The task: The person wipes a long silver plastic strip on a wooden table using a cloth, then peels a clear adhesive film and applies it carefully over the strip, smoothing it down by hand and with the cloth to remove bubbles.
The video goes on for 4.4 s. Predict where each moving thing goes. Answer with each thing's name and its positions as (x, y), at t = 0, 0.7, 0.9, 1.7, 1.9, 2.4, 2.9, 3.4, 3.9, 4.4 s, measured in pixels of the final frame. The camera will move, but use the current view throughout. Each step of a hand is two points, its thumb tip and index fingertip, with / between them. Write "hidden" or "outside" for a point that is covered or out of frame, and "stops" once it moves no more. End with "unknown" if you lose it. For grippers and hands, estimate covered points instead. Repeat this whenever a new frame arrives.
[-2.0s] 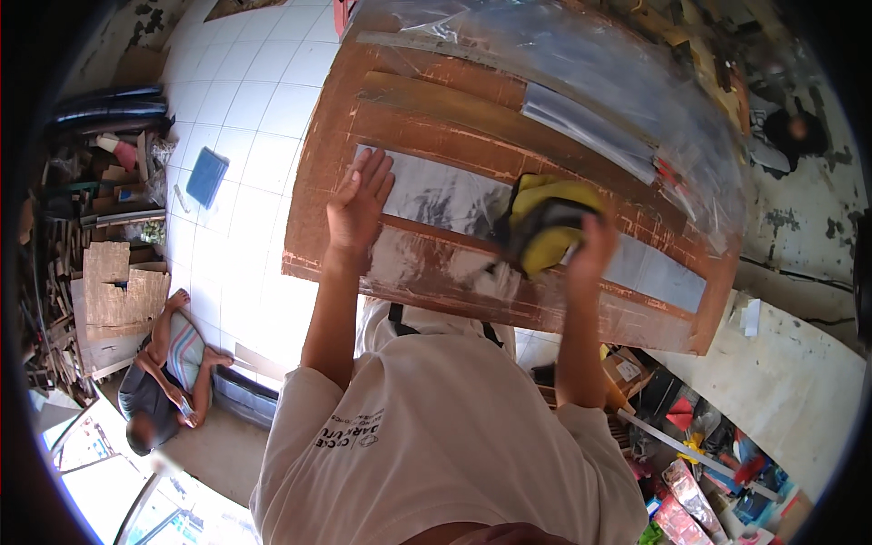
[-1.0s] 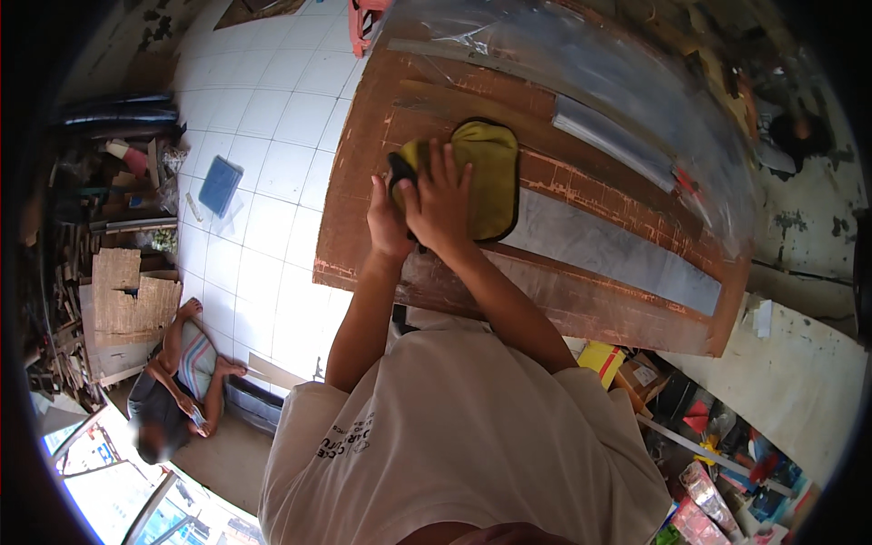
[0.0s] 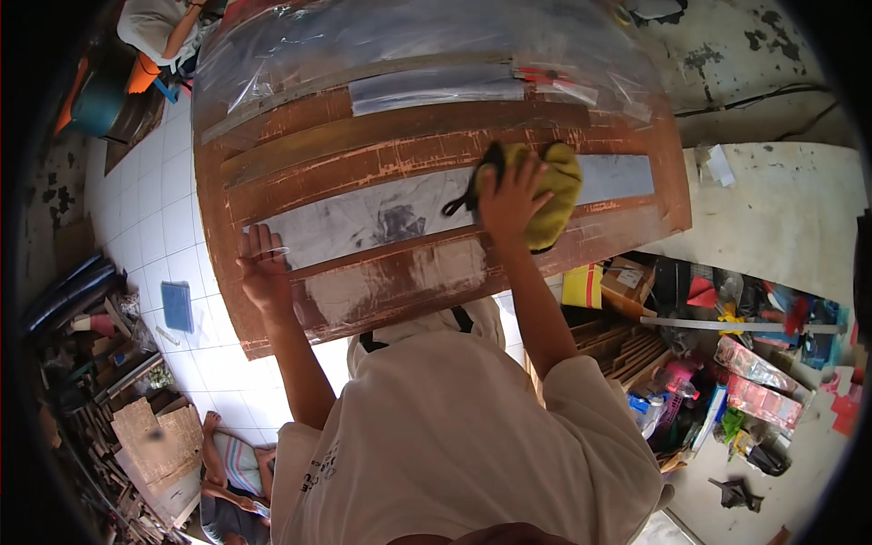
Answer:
yellow and grey cloth: (537, 193) (626, 181) (644, 179) (526, 39) (407, 72) (399, 72) stops
clear plastic film strip: (443, 203) (463, 195) (459, 195) (437, 199) (426, 204) (434, 219) (476, 214) (540, 205) (507, 265) (510, 259)
left hand: (233, 258)/(245, 231) (226, 260)/(239, 234) (228, 256)/(239, 232) (224, 254)/(241, 230) (235, 232)/(241, 227) (238, 335)/(236, 323) (113, 409)/(102, 385) (77, 420)/(67, 404) (127, 368)/(124, 350) (205, 329)/(203, 318)
right hand: (485, 173)/(508, 160) (611, 142)/(628, 148) (635, 143)/(647, 148) (570, 14)/(550, 20) (414, 45)/(457, 15) (460, 206)/(456, 196) (610, 154)/(608, 149) (665, 153)/(662, 154) (618, 229)/(616, 220) (646, 205)/(652, 202)

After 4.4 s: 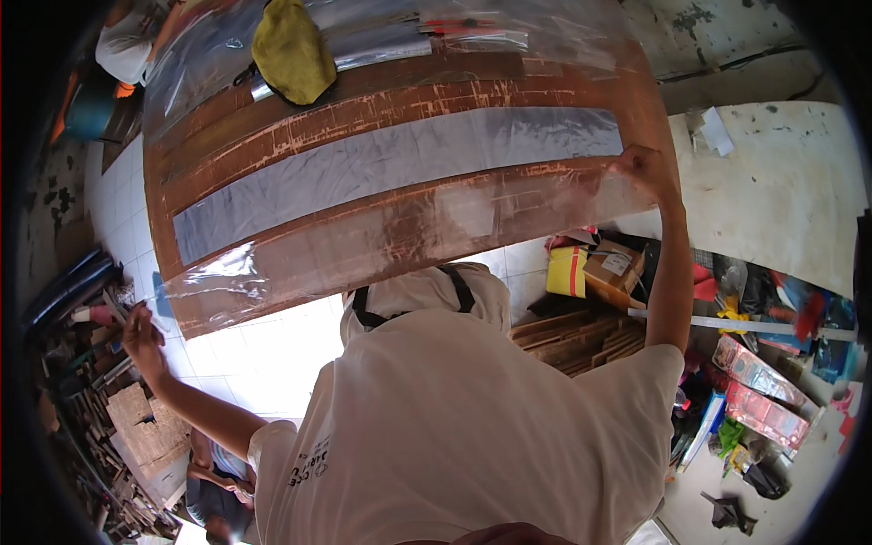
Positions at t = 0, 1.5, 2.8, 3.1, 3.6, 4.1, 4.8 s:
clear plastic film strip: (402, 234) (323, 249) stops
left hand: (142, 310)/(143, 301) (193, 250)/(183, 238) (187, 262)/(185, 246) (186, 265)/(182, 249) (178, 262)/(174, 251) (182, 240)/(175, 234) (194, 227)/(204, 216)
right hand: (611, 170)/(622, 167) (264, 202)/(261, 195) (210, 253)/(207, 245) (205, 260)/(204, 250) (195, 244)/(196, 239) (201, 237)/(204, 232) (208, 214)/(203, 204)

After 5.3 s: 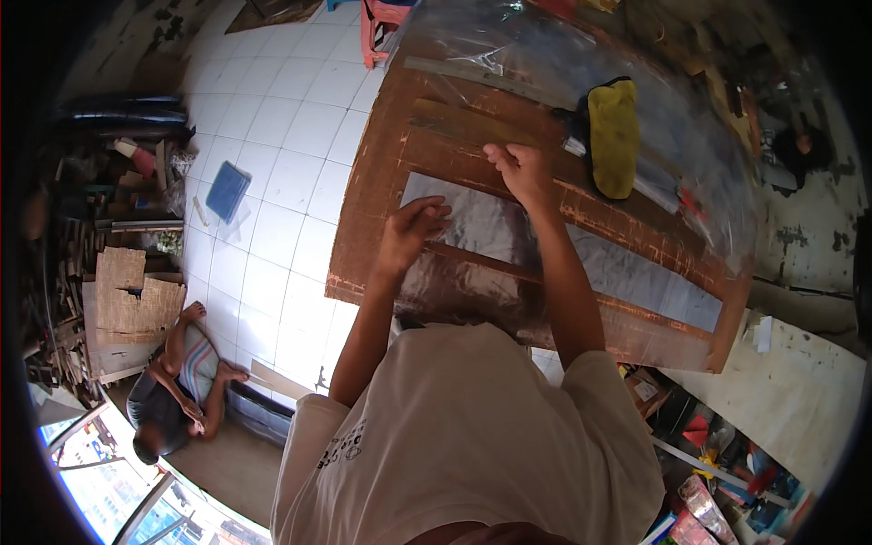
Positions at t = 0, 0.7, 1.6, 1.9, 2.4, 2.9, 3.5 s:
yellow and grey cloth: (610, 138) (610, 138) (610, 138) (610, 138) (610, 138) (612, 117) (606, 210)
clear plastic film strip: (525, 229) (552, 251) (532, 266) (538, 267) (536, 269) (544, 257) (536, 245)
left hand: (434, 207)/(442, 200) (500, 202)/(516, 184) (410, 218)/(425, 198) (417, 220)/(431, 207) (426, 211)/(435, 203) stops
right hand: (488, 152)/(493, 155) (541, 279)/(511, 234) (714, 325)/(705, 306) (740, 334)/(746, 325) (718, 283)/(724, 284) (604, 159)/(613, 160) (667, 227)/(642, 215)

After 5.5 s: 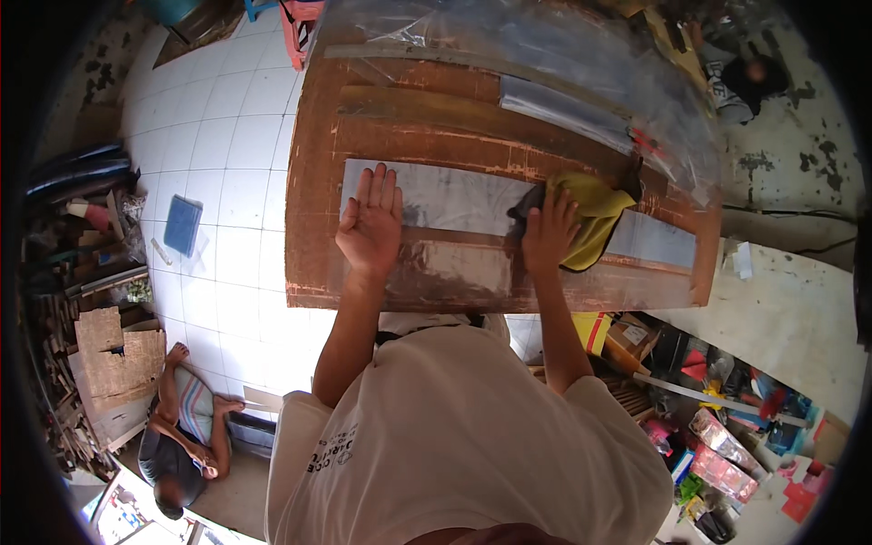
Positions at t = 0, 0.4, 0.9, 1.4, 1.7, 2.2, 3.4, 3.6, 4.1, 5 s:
yellow and grey cloth: (580, 215) (550, 215) (633, 229) (656, 225) (651, 235) (687, 249) (583, 108) stops
clear plastic film strip: (501, 207) (473, 206) (539, 218) (541, 216) (538, 218) (543, 221) (569, 218) (575, 223) (594, 221) (545, 217)
left hand: (350, 198)/(370, 170) (343, 193)/(363, 165) (326, 190)/(341, 163) (329, 190)/(342, 162) (318, 190)/(332, 164) (314, 190)/(328, 163) (374, 214)/(420, 183) (397, 196)/(450, 166) (314, 94)/(303, 74) (352, 187)/(348, 198)
right hand: (537, 209)/(556, 189) (497, 204)/(525, 178) (619, 214)/(639, 200) (649, 230)/(652, 227) (643, 220)/(659, 220) (688, 241)/(694, 243) (466, 239)/(486, 181) (545, 215)/(555, 192) (678, 253)/(680, 247) (695, 240)/(701, 244)

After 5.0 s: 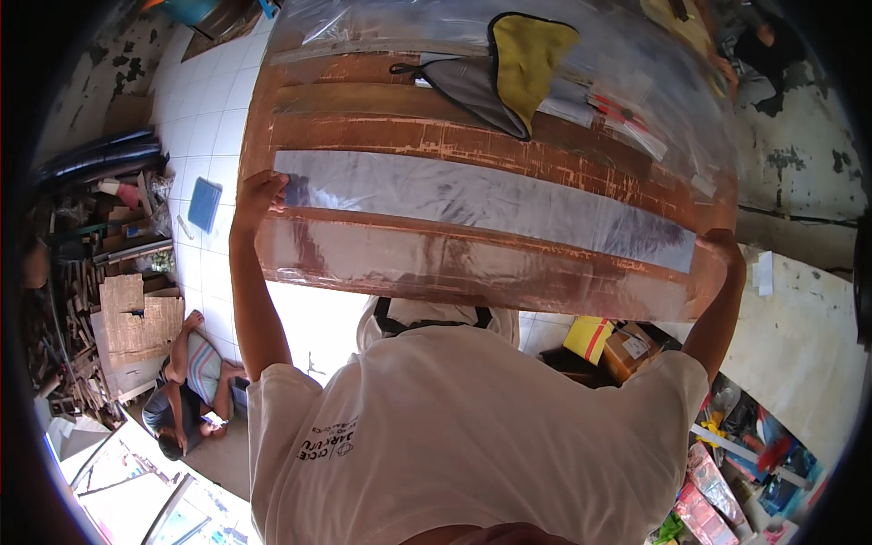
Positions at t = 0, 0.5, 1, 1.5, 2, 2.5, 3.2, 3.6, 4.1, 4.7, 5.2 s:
yellow and grey cloth: (507, 75) (507, 75) (546, 74) (406, 184) (349, 181) (517, 204) (633, 227) (686, 244) (719, 239) (711, 239) (478, 98)
clear plastic film strip: (477, 199) (480, 197) (477, 196) (538, 207) (480, 195) (472, 197) (496, 205) (490, 204) (490, 206) (498, 201) (484, 198)
left hand: (284, 174)/(285, 183) (292, 174)/(302, 175) (263, 174)/(309, 157) (261, 178)/(312, 146) (280, 182)/(302, 160) (275, 175)/(294, 148) (267, 173)/(281, 150) (261, 176)/(273, 150) (267, 174)/(279, 148) (271, 171)/(291, 146) (293, 193)/(294, 178)
right hand: (698, 241)/(706, 246) (574, 75)/(583, 78) (621, 86)/(613, 66) (343, 181)/(356, 155) (293, 204)/(299, 176) (467, 181)/(495, 161) (619, 198)/(637, 193) (677, 216)/(691, 215) (725, 247)/(729, 252) (740, 222)/(738, 211) (387, 129)/(400, 46)

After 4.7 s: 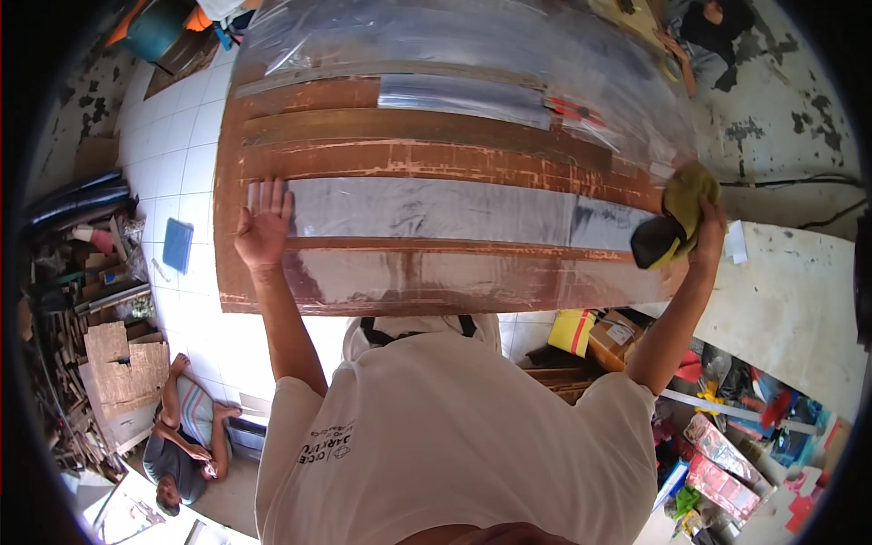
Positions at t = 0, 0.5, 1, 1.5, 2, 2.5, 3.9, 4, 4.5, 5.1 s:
yellow and grey cloth: (676, 215) (437, 117) stops
clear plastic film strip: (463, 211) (450, 209) (378, 218) (429, 270) (434, 280) (432, 262) stops
left hand: (242, 206)/(259, 180) (268, 226)/(267, 211) (101, 278)/(99, 263) (175, 262)/(166, 240) (247, 272)/(243, 261) (259, 232)/(236, 219) (248, 243)/(233, 224) (248, 243)/(234, 223) (247, 239)/(235, 220) (248, 221)/(259, 212)
right hand: (701, 195)/(698, 185) (354, 153)/(362, 72) (572, 229)/(570, 220) (689, 269)/(687, 266) (660, 268)/(659, 267) (526, 145)/(540, 130) (270, 213)/(248, 211) (268, 217)/(251, 213) (258, 212)/(250, 207) (265, 207)/(256, 207)

